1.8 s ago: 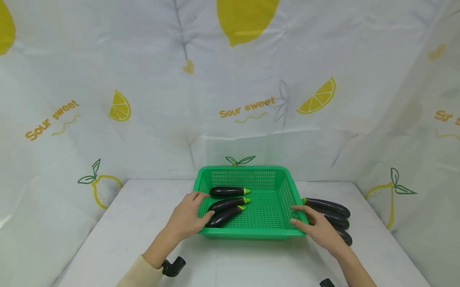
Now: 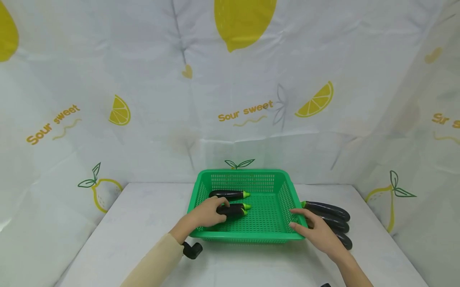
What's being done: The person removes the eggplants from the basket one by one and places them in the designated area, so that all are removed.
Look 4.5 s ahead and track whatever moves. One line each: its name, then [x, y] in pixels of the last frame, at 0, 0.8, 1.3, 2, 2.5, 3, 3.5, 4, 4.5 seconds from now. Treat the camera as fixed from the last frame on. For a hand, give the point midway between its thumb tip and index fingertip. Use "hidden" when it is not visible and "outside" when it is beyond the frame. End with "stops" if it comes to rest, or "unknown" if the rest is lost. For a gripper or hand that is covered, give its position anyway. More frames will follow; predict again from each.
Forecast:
dark purple eggplant with green stem: [228, 212] [222, 197] [205, 194] [173, 188] [161, 185] [165, 193] [170, 201] [171, 204] [172, 205]
left hand: [232, 214] [224, 197] [204, 194] [168, 186] [156, 185] [160, 191] [166, 198] [167, 201] [166, 202]

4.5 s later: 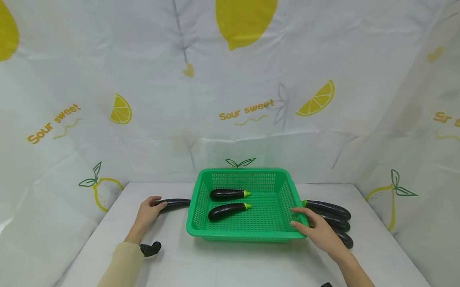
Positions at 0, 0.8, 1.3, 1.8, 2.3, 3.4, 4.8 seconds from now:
left hand: [167, 201] [168, 191] [186, 186] [202, 188] [222, 196] [235, 206] [235, 210]

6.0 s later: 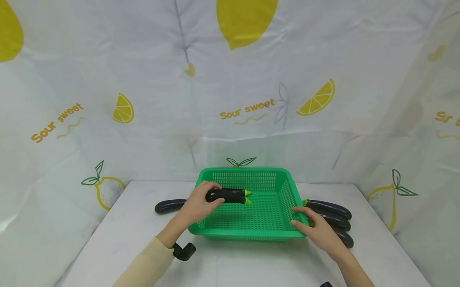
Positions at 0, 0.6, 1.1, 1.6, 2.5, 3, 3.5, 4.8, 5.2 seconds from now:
curved dark purple eggplant with green stem: [227, 196] [211, 195] [187, 196] [167, 198] [166, 210] [170, 214] [172, 213] [175, 215] [175, 215]
left hand: [228, 195] [208, 194] [185, 198] [162, 201] [165, 210] [169, 214] [168, 216] [180, 200] [195, 194]

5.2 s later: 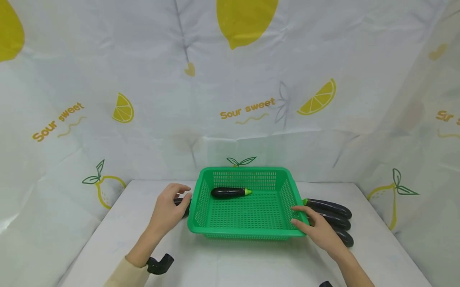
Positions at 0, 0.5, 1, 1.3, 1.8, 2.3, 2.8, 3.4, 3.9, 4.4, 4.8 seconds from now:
left hand: [195, 193] [214, 186] [228, 178] [234, 177] [236, 178] [235, 184] [234, 193] [234, 194] [236, 192] [236, 190] [237, 188]

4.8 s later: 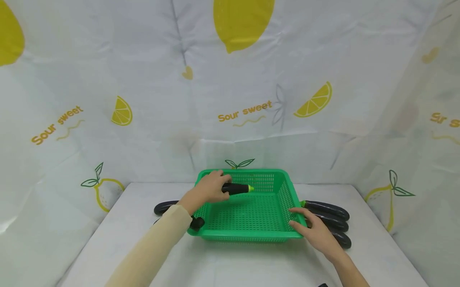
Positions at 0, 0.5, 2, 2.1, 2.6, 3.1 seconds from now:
short dark purple eggplant with green stem: [234, 188] [227, 187] [165, 199] [163, 202] [166, 220] [168, 226]
left hand: [235, 190] [226, 188] [162, 201] [160, 203] [163, 217] [170, 224]

